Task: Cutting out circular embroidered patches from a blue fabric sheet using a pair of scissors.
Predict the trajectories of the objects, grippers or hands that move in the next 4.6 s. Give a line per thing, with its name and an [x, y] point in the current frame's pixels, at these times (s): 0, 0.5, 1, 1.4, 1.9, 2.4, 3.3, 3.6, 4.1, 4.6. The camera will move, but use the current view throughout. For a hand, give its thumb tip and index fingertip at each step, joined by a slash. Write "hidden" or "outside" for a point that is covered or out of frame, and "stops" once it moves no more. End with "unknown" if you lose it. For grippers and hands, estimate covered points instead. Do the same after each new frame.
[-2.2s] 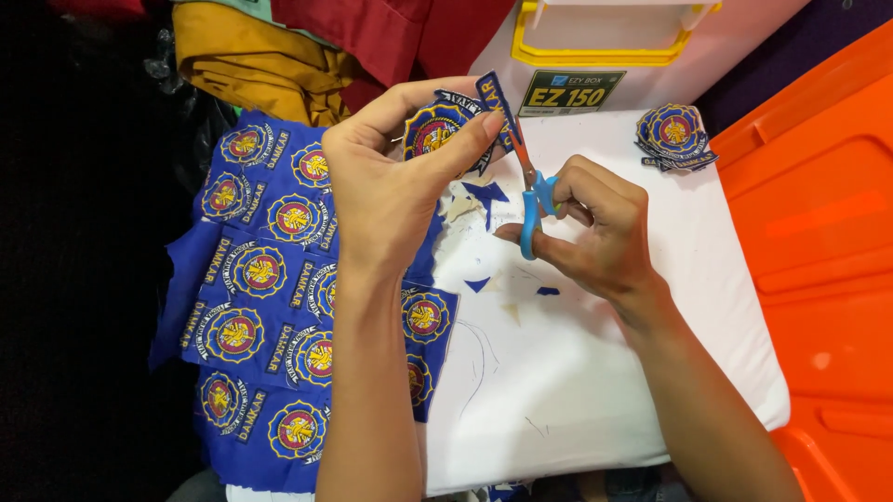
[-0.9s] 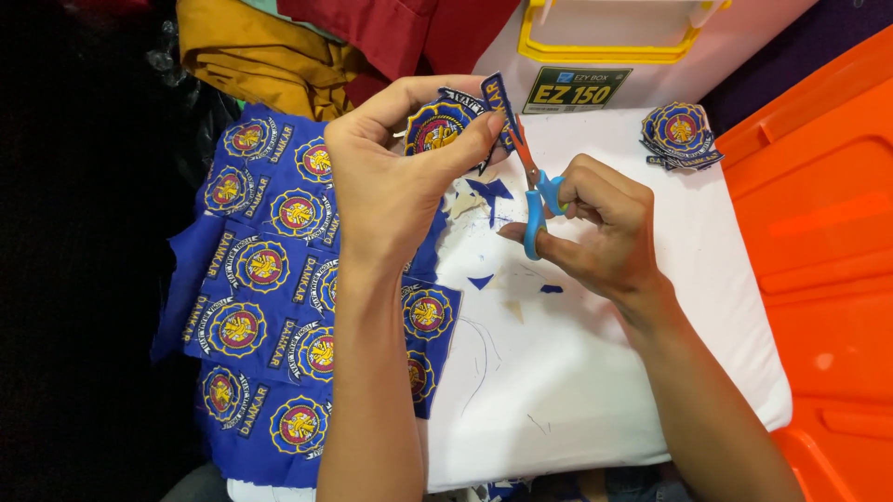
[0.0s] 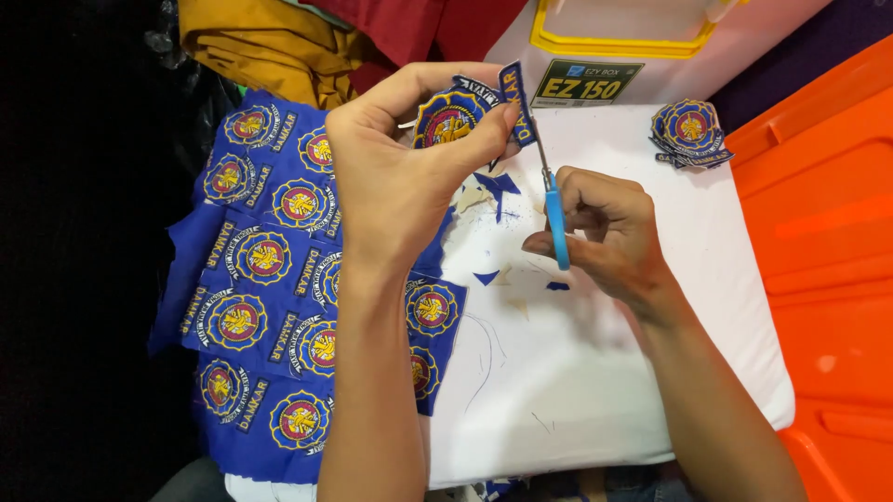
single embroidered DAMKAR patch: [472, 117] [475, 117] [472, 117] [474, 115] [487, 119] [489, 125] [495, 130] stops
left hand: [517, 109]/[499, 81] [522, 108]/[503, 77] [501, 116]/[498, 79] [506, 114]/[499, 79] [520, 116]/[516, 92] [529, 123]/[523, 94] [533, 128]/[529, 97] [533, 128]/[525, 97] [537, 124]/[528, 95] [542, 125]/[531, 95]
right hand: [522, 246]/[576, 238] [534, 246]/[570, 235] [534, 240]/[566, 235] [538, 237]/[561, 236] [542, 239]/[557, 235] [547, 238]/[561, 235] [551, 238]/[556, 230] [547, 237]/[560, 234] stops

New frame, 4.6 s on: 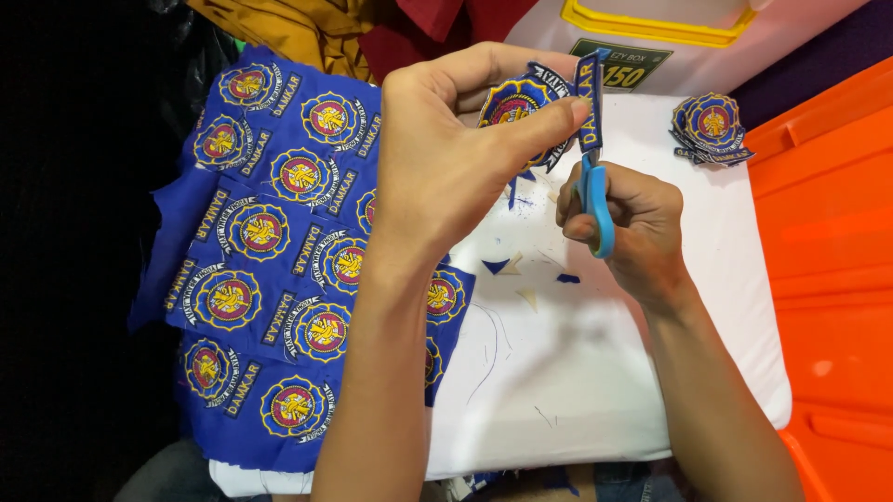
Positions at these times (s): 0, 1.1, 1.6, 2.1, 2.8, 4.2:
single embroidered DAMKAR patch: [537, 107] [518, 98] [517, 97] [516, 97] [514, 101] [518, 105]
left hand: [589, 103]/[578, 69] [573, 96]/[564, 57] [574, 93]/[557, 54] [568, 94]/[554, 50] [568, 99]/[552, 55] [567, 103]/[555, 63]
right hand: [569, 223]/[577, 225] [539, 218]/[602, 218] [536, 209]/[608, 214] stops

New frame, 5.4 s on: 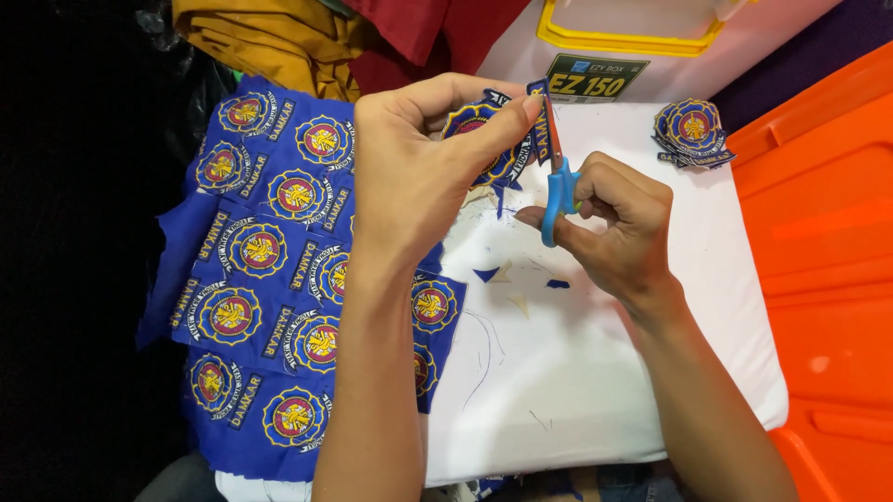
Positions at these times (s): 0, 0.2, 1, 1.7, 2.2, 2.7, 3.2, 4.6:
single embroidered DAMKAR patch: [495, 130] [494, 130] [493, 129] [498, 135] [498, 135] [497, 135] [486, 123] [477, 107]
left hand: [538, 103]/[535, 95] [535, 101]/[533, 96] [532, 98]/[529, 96] [537, 105]/[535, 106] [539, 107]/[534, 108] [541, 109]/[533, 114] [523, 92]/[519, 87] [526, 109]/[507, 66]

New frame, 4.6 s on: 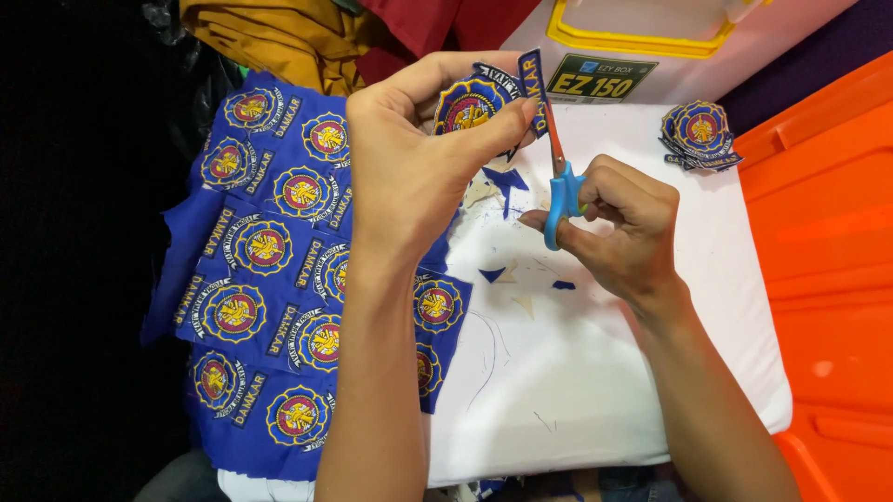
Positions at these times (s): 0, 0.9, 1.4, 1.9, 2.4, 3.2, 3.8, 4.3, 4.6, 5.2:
single embroidered DAMKAR patch: [488, 106] [483, 107] [482, 107] [484, 107] [481, 104] [479, 104] [476, 102] [480, 100] [478, 98] [471, 98]

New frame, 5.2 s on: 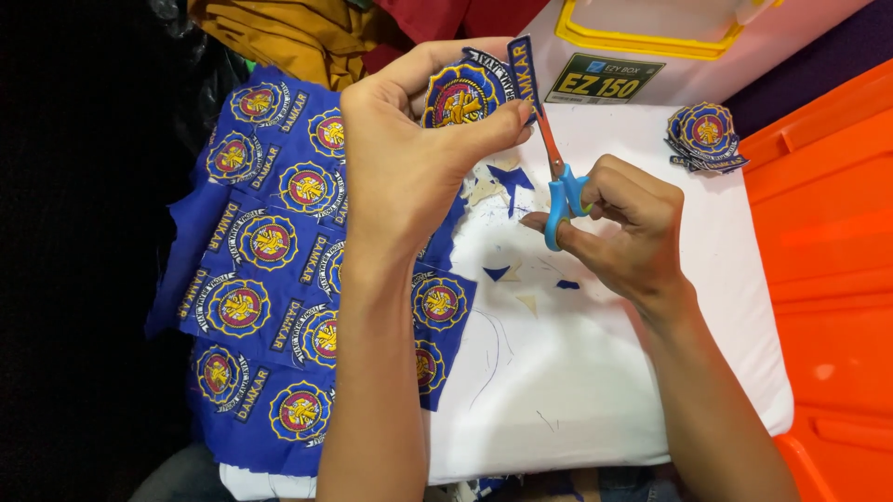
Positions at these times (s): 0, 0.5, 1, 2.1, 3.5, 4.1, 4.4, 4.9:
blue-handled scissors: [561, 177] [554, 176] [551, 175] [558, 169] [549, 177] [572, 165] [652, 124] [668, 110]
single embroidered DAMKAR patch: [479, 92] [471, 85] [468, 82] [466, 82] [470, 85] [470, 84] [503, 95] [590, 168]
left hand: [534, 111]/[513, 53] [517, 108]/[508, 68] [520, 108]/[514, 61] [525, 102]/[510, 56] [528, 110]/[516, 56] [523, 95]/[509, 64] [550, 91]/[537, 76] [619, 155]/[618, 138]
right hand: [523, 219]/[596, 221] [521, 213]/[594, 219] [522, 215]/[591, 219] [532, 210]/[594, 224] [520, 217]/[590, 226] [533, 208]/[600, 220] [613, 163]/[611, 181] [617, 161]/[666, 182]

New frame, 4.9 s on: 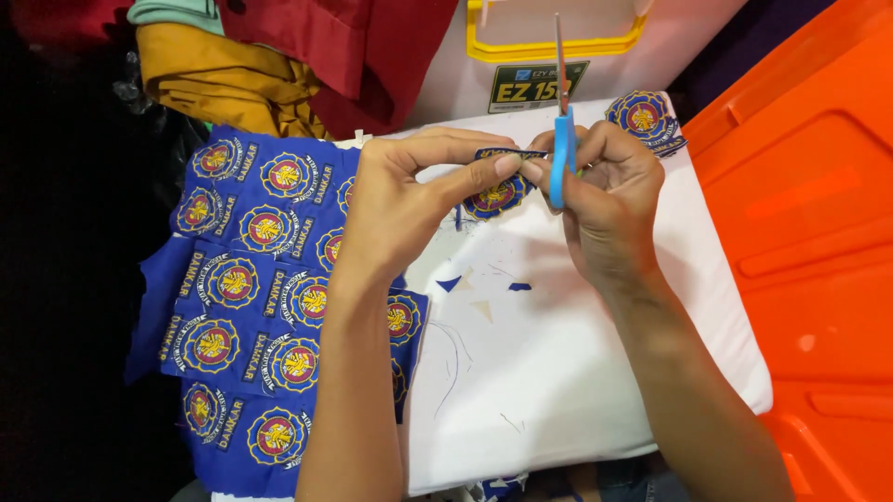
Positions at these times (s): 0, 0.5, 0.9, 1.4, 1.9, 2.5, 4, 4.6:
blue-handled scissors: [564, 119] [590, 123] [578, 123] [527, 172] [521, 184] [520, 178] [519, 177] [540, 156]
single embroidered DAMKAR patch: [500, 180] [535, 176] [503, 189] [468, 167] [465, 168] [464, 162] [465, 156] [463, 146]
left hand: [514, 166]/[514, 151] [484, 188]/[461, 208] [517, 163]/[511, 152] [475, 128]/[478, 111] [475, 123]/[476, 113] [471, 119]/[475, 108] [470, 112]/[471, 100] [444, 113]/[459, 92]
right hand: [528, 170]/[576, 183] [562, 172]/[612, 174] [541, 172]/[587, 186] [527, 223]/[514, 227] [517, 235]/[521, 238] [510, 232]/[526, 232] [509, 228]/[526, 235] [526, 207]/[532, 219]

